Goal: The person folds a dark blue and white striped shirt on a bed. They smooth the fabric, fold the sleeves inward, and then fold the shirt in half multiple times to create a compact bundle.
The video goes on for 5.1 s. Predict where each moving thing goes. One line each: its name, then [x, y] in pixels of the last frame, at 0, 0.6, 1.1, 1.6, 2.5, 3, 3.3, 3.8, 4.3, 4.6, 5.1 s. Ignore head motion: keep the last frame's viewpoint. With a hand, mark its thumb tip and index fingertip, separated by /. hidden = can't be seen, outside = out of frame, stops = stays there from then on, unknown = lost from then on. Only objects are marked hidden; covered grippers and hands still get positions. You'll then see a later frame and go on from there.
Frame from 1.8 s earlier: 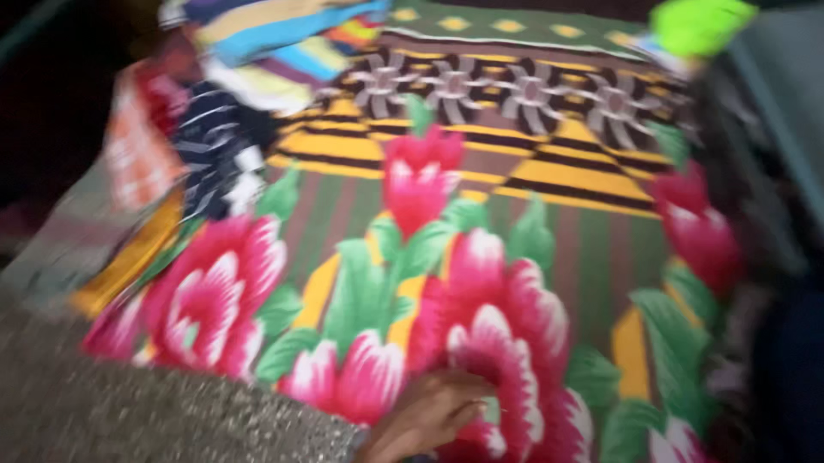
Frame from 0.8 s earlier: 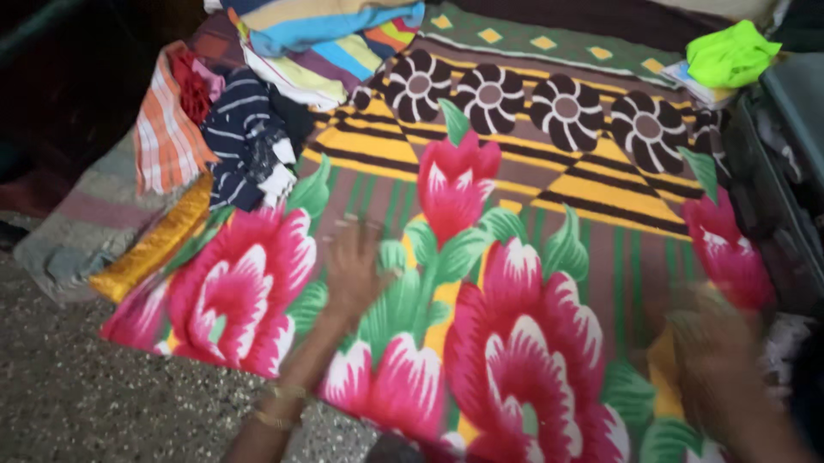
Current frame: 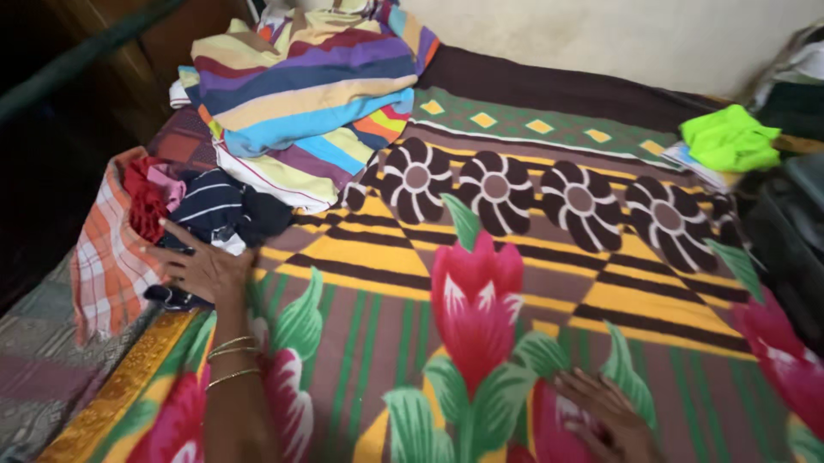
navy and white striped shirt: [206, 212] [208, 236] [573, 377] [564, 357] [198, 411] [628, 329] outside outside outside outside [678, 427]
bunch of black and patterned clothes with white trim: [255, 225] [239, 224] outside outside [457, 441] outside stops
orange checked cloth: [109, 257] [142, 275] [253, 364] stops
red and pink bunched clothes: [148, 195] [159, 210] [316, 302] stops
left hand: [259, 242]/[157, 222] [190, 237]/[176, 243] outside/[508, 418] [526, 345]/[497, 308] [162, 401]/[142, 372] [646, 425]/[648, 400] outside outside [514, 396]/[502, 373] [628, 273]/[650, 245] [411, 221]/[392, 177]
right hand: [569, 422]/[560, 382] [576, 412]/[570, 392] [589, 413]/[580, 389] [603, 397]/[596, 372] [417, 462]/[401, 388] outside outside outside/[747, 444] outside outside outside

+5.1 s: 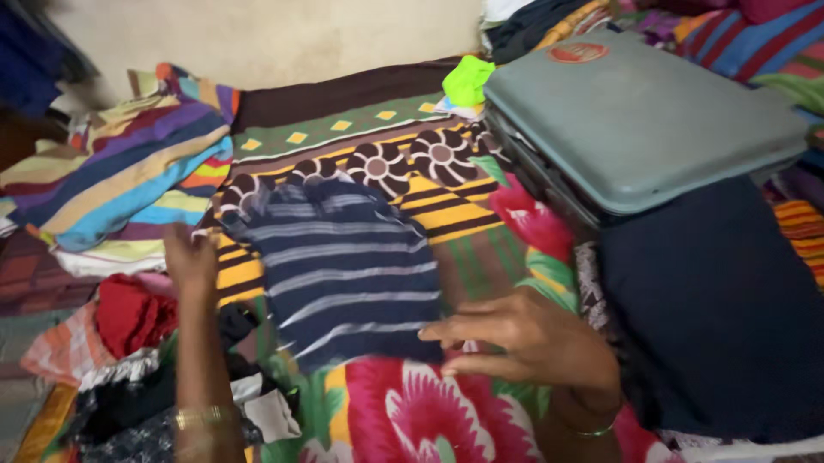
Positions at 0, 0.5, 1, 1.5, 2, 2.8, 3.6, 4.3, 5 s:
navy and white striped shirt: [348, 273] [361, 297] [359, 285] [364, 279] [362, 277] [370, 299] [408, 324] [467, 347] [476, 352]
left hand: [212, 234]/[180, 208] [304, 363]/[292, 343] [353, 369]/[331, 323] [359, 320]/[353, 311] [363, 313]/[360, 326] [319, 297]/[325, 317] [495, 393]/[490, 386] [525, 457]/[527, 459] outside
right hand: [456, 346]/[442, 316] [425, 324]/[424, 302] [422, 327]/[416, 315] [452, 294]/[447, 306] [407, 354]/[405, 339] [414, 386]/[410, 376] [408, 338]/[401, 334] [448, 342]/[442, 334] [455, 367]/[448, 356]

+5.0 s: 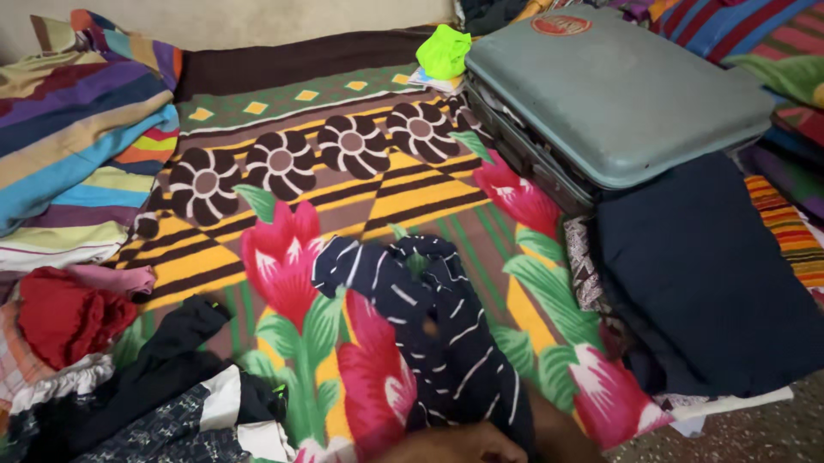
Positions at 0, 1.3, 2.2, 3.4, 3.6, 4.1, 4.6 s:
navy and white striped shirt: [444, 328] [430, 319] [438, 320] [369, 400] [375, 402] [374, 391] [374, 385]
left hand: outside [421, 330]/[408, 319] [418, 357]/[419, 325] [298, 308]/[296, 299] [348, 352]/[356, 331] [350, 388]/[355, 329] [354, 384]/[363, 343]
right hand: [423, 344]/[415, 333] [399, 315]/[394, 300] [377, 320]/[373, 301] [578, 456]/[553, 429] [478, 317]/[473, 289] [367, 249]/[365, 230] [407, 394]/[388, 384]

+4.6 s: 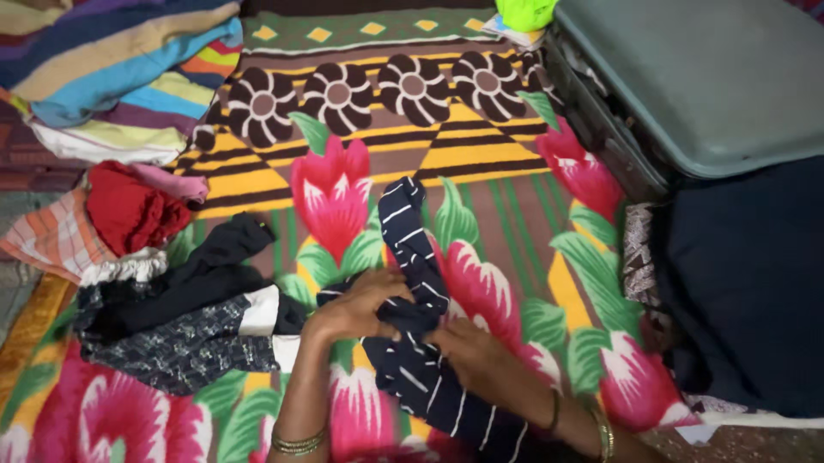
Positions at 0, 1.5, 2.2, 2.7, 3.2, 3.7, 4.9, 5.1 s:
navy and white striped shirt: [415, 341] [474, 313] [477, 285] [521, 294] [493, 285] [417, 268] [439, 270] [438, 271]
left hand: [394, 336]/[408, 299] [531, 382]/[524, 347] [532, 371]/[532, 342] [591, 398]/[591, 379] [482, 268]/[480, 270] [278, 181]/[276, 195] [345, 292]/[332, 281] [323, 278]/[320, 272]
right hand: [446, 355]/[430, 342] [478, 347]/[467, 335] [470, 303]/[458, 295] [504, 323]/[491, 318] [539, 284]/[524, 282] [594, 294]/[590, 295] [495, 408]/[486, 353] [528, 378]/[515, 352]

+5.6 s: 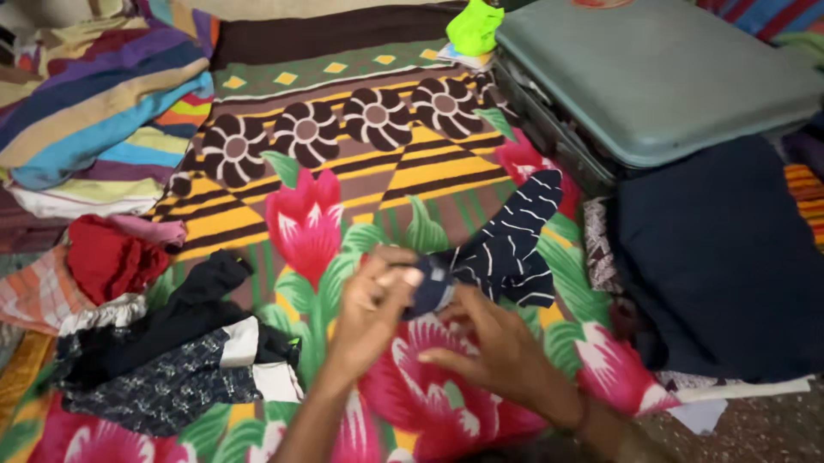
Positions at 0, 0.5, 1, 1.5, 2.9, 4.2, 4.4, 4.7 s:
navy and white striped shirt: [483, 268] [462, 292] [452, 218] [400, 226] [398, 196] [411, 296] [414, 289] [413, 296]
left hand: [411, 274]/[414, 258] [414, 294]/[406, 260] [327, 234]/[326, 198] [215, 160]/[195, 126] [272, 135]/[235, 87] [272, 420]/[287, 383] [330, 308]/[327, 286] [347, 224]/[351, 206]
right hand: [433, 349]/[450, 288] [509, 272]/[490, 245] [585, 163]/[559, 150] [600, 65]/[609, 49] [496, 66]/[504, 20] [598, 343]/[583, 314] [537, 335]/[525, 289] [449, 214]/[432, 191]

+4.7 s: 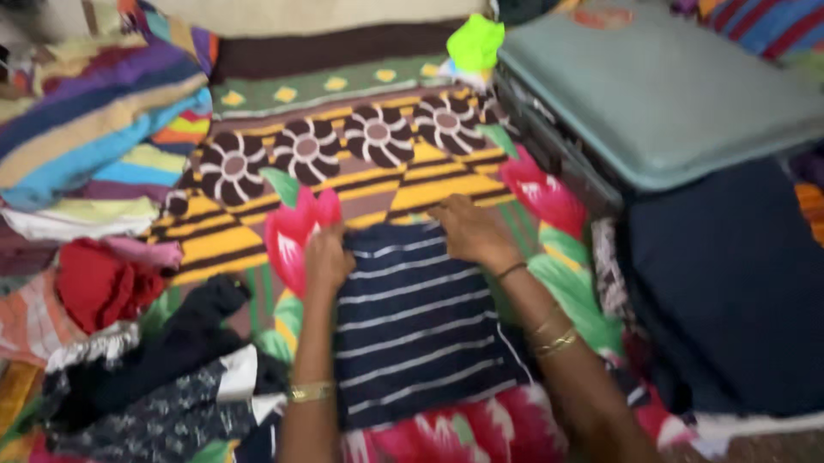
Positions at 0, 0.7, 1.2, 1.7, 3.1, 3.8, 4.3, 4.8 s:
left hand: [343, 248]/[347, 230] [327, 239]/[331, 230] [307, 238]/[313, 242] [312, 242]/[318, 235] [311, 244]/[313, 238] [370, 244]/[363, 220] [352, 258]/[336, 231] [331, 242]/[316, 234]
right hand: [447, 238]/[430, 215] [415, 237]/[413, 221] [436, 215]/[450, 211] [449, 213]/[459, 213] [447, 206]/[452, 200] [442, 211]/[442, 196] [428, 259]/[426, 237] [428, 259]/[426, 237]

